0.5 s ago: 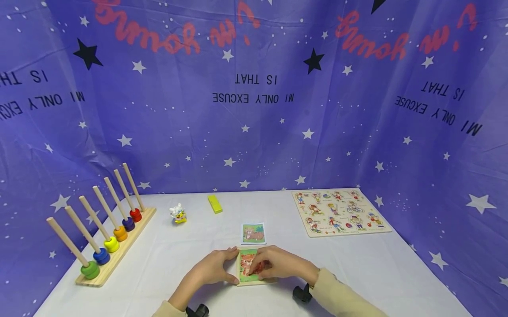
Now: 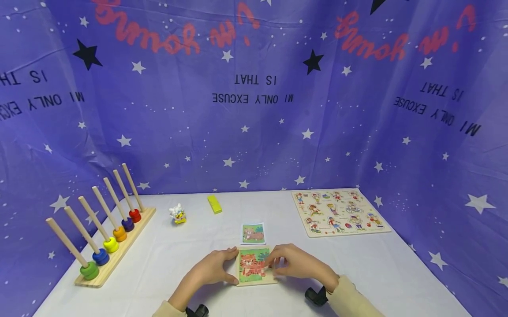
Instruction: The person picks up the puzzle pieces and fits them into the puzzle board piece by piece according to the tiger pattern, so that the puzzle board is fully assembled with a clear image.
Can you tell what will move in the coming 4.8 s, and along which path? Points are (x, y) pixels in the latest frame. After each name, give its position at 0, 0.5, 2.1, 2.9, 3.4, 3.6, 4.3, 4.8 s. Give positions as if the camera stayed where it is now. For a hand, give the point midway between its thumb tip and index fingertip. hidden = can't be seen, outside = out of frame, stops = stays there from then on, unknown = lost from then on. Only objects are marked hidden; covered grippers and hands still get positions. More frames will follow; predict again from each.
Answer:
green and orange tiger puzzle piece: hidden (302, 264) (300, 269) (301, 269) (300, 270) (299, 269) (288, 267) (273, 271)
right hand: (268, 273) (291, 272) (298, 274) (299, 271) (298, 273) (298, 273) (286, 264) (271, 267)

